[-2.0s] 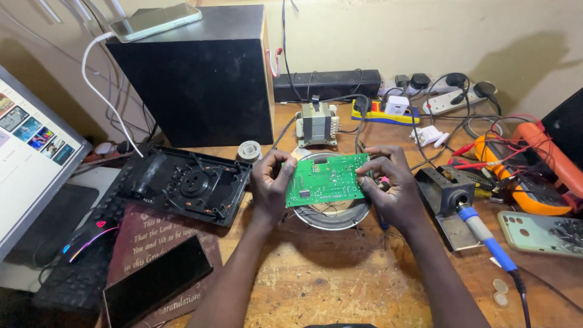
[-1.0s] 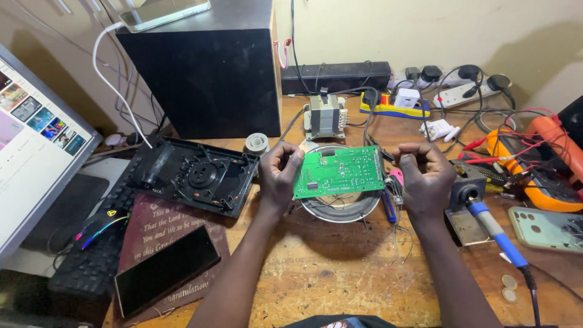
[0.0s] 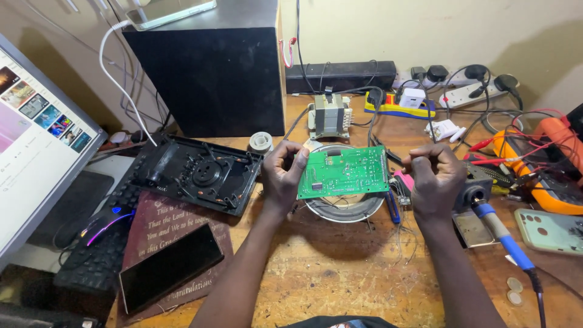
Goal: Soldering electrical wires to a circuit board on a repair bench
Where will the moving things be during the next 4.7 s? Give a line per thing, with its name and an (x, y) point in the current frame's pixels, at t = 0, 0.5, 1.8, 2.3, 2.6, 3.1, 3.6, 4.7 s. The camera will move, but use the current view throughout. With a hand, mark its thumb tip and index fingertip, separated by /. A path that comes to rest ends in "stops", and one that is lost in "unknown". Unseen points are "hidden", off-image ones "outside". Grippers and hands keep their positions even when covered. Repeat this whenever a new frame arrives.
green circuit board: (343, 172) (341, 172) (343, 171) (343, 171) (343, 172) (343, 172) (347, 173) (380, 163)
left hand: (306, 149)/(305, 156) (305, 148)/(306, 155) (305, 148)/(305, 156) (305, 148)/(306, 156) (305, 147)/(306, 156) (305, 147)/(305, 155) (324, 155)/(314, 154) (354, 173)/(348, 168)
right hand: (416, 158)/(412, 153) (410, 153)/(405, 146) (416, 148)/(412, 140) (415, 145)/(412, 137) (420, 144)/(413, 140) (416, 146)/(412, 142) (401, 154)/(394, 146) (425, 149)/(419, 145)

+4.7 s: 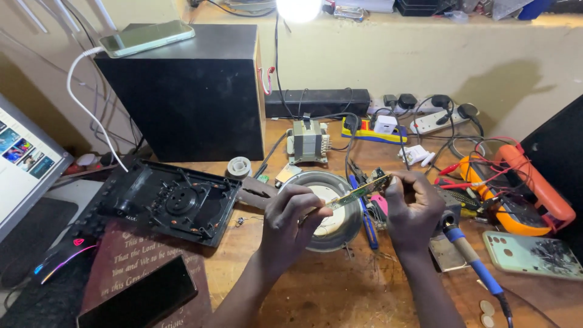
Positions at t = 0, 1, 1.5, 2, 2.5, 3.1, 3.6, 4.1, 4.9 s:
green circuit board: (353, 194) (326, 201) (330, 203) (327, 193) (334, 144) (327, 154) (328, 155) (324, 155) (322, 159)
left hand: (328, 207)/(322, 202) (293, 173)/(292, 178) (299, 174)/(287, 159) (311, 159)/(302, 139) (350, 180)/(324, 161) (343, 182)/(332, 162) (343, 185)/(334, 164) (342, 186)/(331, 164) (343, 187)/(330, 168)
right hand: (396, 179)/(390, 175) (377, 185)/(372, 178) (379, 175)/(377, 173) (362, 187)/(362, 179) (372, 160)/(369, 156) (398, 259)/(394, 258) (387, 260)/(389, 264) (387, 264)/(388, 268) (387, 266)/(387, 262)

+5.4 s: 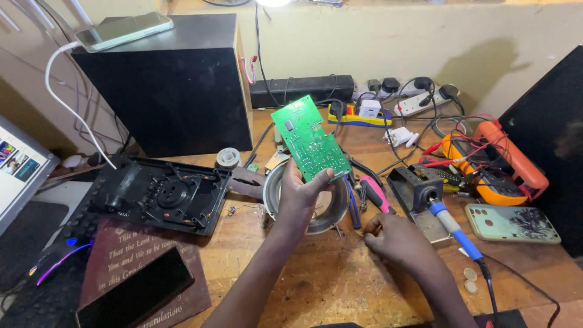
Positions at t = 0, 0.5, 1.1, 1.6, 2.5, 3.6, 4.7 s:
right hand: (369, 239)/(368, 240) (367, 242)/(368, 237) (362, 241)/(371, 244) (372, 237)/(376, 236) (365, 249)/(372, 252) (356, 182)/(356, 175) (352, 185)/(352, 183)

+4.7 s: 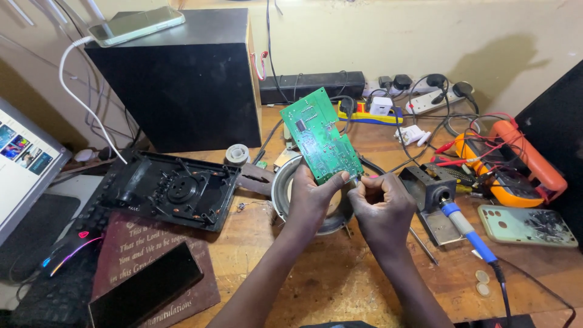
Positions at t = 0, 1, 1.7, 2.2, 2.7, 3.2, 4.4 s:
green circuit board: (322, 138) (325, 139) (347, 148) (353, 151) (359, 154) (337, 137) (245, 138)
left hand: (351, 170)/(335, 160) (351, 175)/(337, 164) (364, 189)/(351, 172) (360, 189)/(354, 171) (357, 190)/(347, 174) (337, 172)/(325, 159) (273, 174)/(261, 160)
right hand: (363, 184)/(364, 182) (370, 177)/(364, 178) (365, 184)/(369, 199) (369, 194)/(369, 201) (372, 190)/(373, 199) (348, 176)/(353, 186) (303, 157)/(295, 165)

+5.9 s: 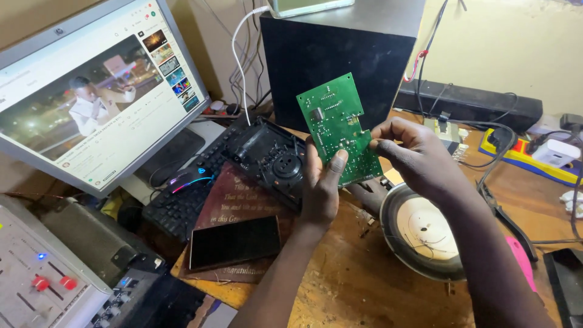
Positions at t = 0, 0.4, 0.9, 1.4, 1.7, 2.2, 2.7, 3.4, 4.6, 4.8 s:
green circuit board: (339, 130) (338, 136) (333, 142) (333, 144) (332, 145) (337, 148) (336, 148) (336, 148) (377, 159) (407, 166)
left hand: (348, 147)/(341, 129) (333, 145)/(335, 133) (316, 137)/(320, 126) (311, 135)/(319, 124) (312, 136)/(322, 123) (320, 150)/(328, 133) (322, 161)/(314, 129) (320, 161)/(315, 127) (366, 161)/(356, 127) (405, 160)/(402, 133)
right hand: (380, 145)/(367, 141) (369, 149)/(360, 143) (363, 149)/(357, 145) (363, 151)/(355, 148) (360, 153)/(355, 150) (363, 153)/(357, 151) (363, 151)/(357, 149) (362, 152)/(355, 150) (405, 158)/(402, 165) (433, 163)/(426, 169)

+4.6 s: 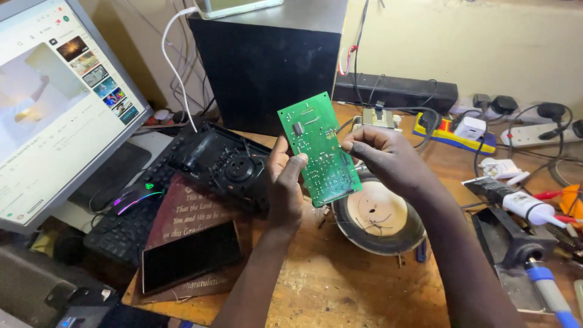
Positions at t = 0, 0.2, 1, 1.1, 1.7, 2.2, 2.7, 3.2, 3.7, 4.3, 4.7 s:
green circuit board: (319, 149) (343, 153) (406, 187) (410, 186) (403, 192) (383, 190) (384, 195) stops
left hand: (307, 153)/(296, 121) (340, 147)/(335, 122) (404, 173)/(390, 164) (401, 176)/(395, 162) (378, 172)/(374, 157) (351, 173)/(348, 166) (347, 180)/(339, 177) (345, 178)/(340, 184) (324, 203)/(328, 204) (323, 215)/(324, 209) (327, 216)/(324, 205)
right hand: (344, 145)/(342, 153) (367, 147)/(363, 154) (442, 173)/(433, 177) (454, 180)/(445, 188) (468, 204)/(455, 208) (438, 185)/(429, 187) (431, 184)/(421, 186) (450, 248)/(431, 224) (451, 229)/(438, 217) (461, 225)/(451, 208) (466, 225)/(459, 207)

